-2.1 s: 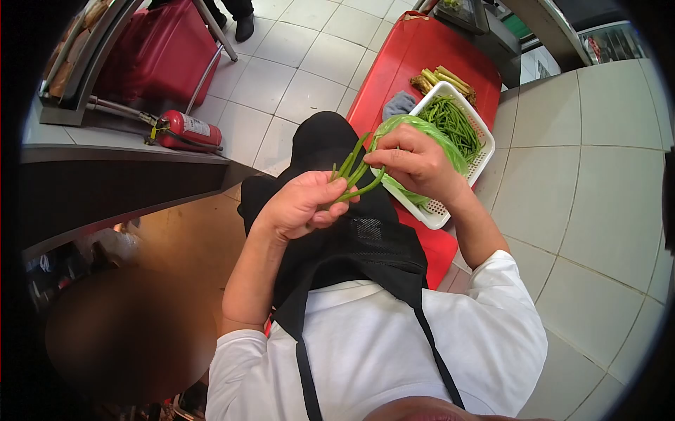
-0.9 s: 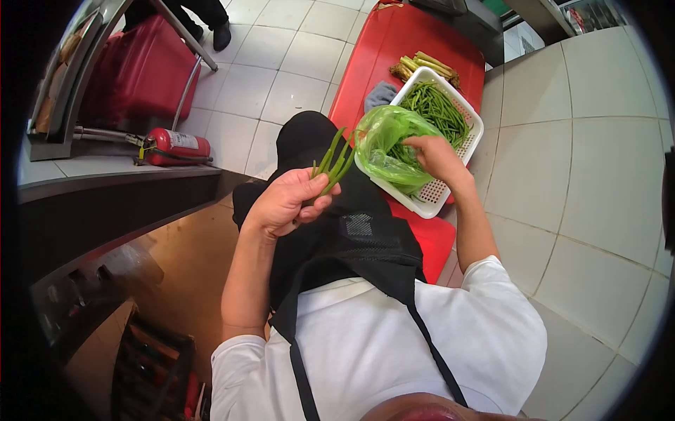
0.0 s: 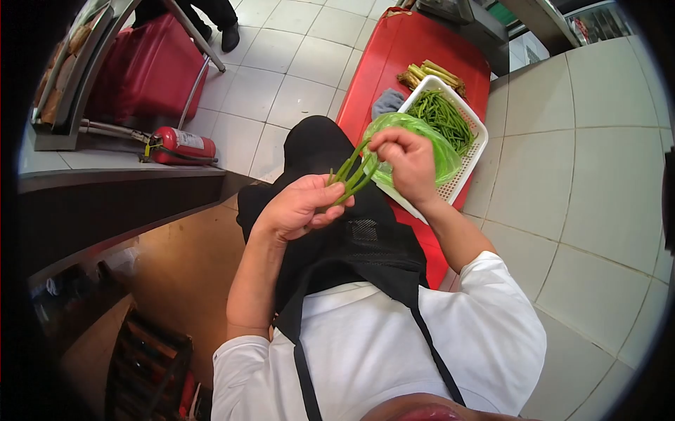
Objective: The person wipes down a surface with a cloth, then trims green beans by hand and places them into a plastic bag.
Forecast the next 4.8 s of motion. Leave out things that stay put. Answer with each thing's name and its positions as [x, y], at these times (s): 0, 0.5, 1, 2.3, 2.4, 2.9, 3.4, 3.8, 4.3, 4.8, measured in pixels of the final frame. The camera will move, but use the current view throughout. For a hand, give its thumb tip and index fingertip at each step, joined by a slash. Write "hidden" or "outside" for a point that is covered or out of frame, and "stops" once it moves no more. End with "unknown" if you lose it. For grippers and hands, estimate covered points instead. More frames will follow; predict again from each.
small bunch of green beans: [350, 178] [346, 181] [349, 184] [347, 189] [349, 190] [345, 197] [347, 198] [360, 200] [341, 176] [330, 178]
left hand: [341, 184]/[347, 200] [340, 187]/[344, 205] [343, 189]/[348, 204] [347, 189]/[346, 204] [350, 190]/[347, 207] [348, 194]/[344, 205] [350, 200]/[341, 209] [364, 206]/[352, 212] [337, 182]/[346, 190] [330, 173]/[347, 168]
right hand: [377, 151]/[371, 144] [375, 157]/[364, 150] [379, 157]/[372, 164] [367, 177]/[358, 170] [362, 178]/[359, 168] [351, 191]/[346, 185] [352, 197]/[348, 188] [371, 185]/[369, 181] [424, 167]/[423, 158] [361, 168]/[363, 148]

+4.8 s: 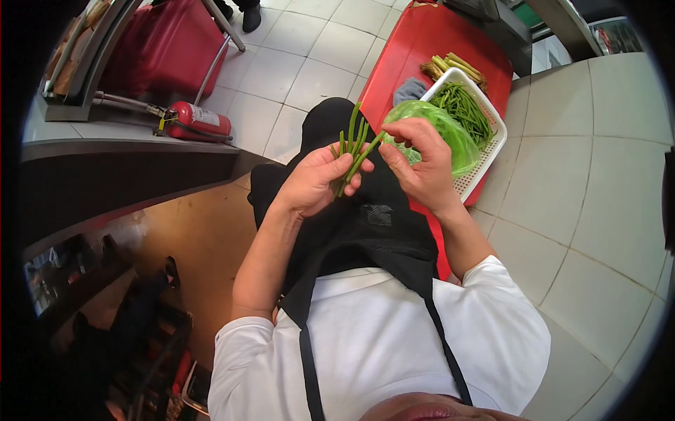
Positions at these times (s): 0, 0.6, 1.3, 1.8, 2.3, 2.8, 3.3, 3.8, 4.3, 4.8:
small bunch of green beans: [351, 156] [355, 156] [362, 131] hidden hidden hidden hidden hidden hidden hidden
green plastic bag: [432, 140] [432, 140] [432, 140] [432, 140] [438, 144] [425, 153] [416, 155] [414, 154] [417, 152] [419, 156]
left hand: [351, 151]/[368, 148] [362, 155]/[369, 155] [369, 130]/[375, 128] [483, 104]/[476, 112] [407, 138]/[399, 117] [401, 133]/[400, 129] [397, 138]/[404, 127] [395, 138]/[403, 132] [392, 134]/[399, 129] [400, 141]/[391, 126]
right hand: [384, 148]/[388, 128] [366, 156]/[363, 137] [445, 123]/[442, 113] [522, 153]/[519, 147] [442, 155]/[446, 143] [422, 172]/[417, 165] [415, 162]/[423, 152] [419, 162]/[423, 148] [421, 153]/[432, 136] [423, 154]/[425, 140]

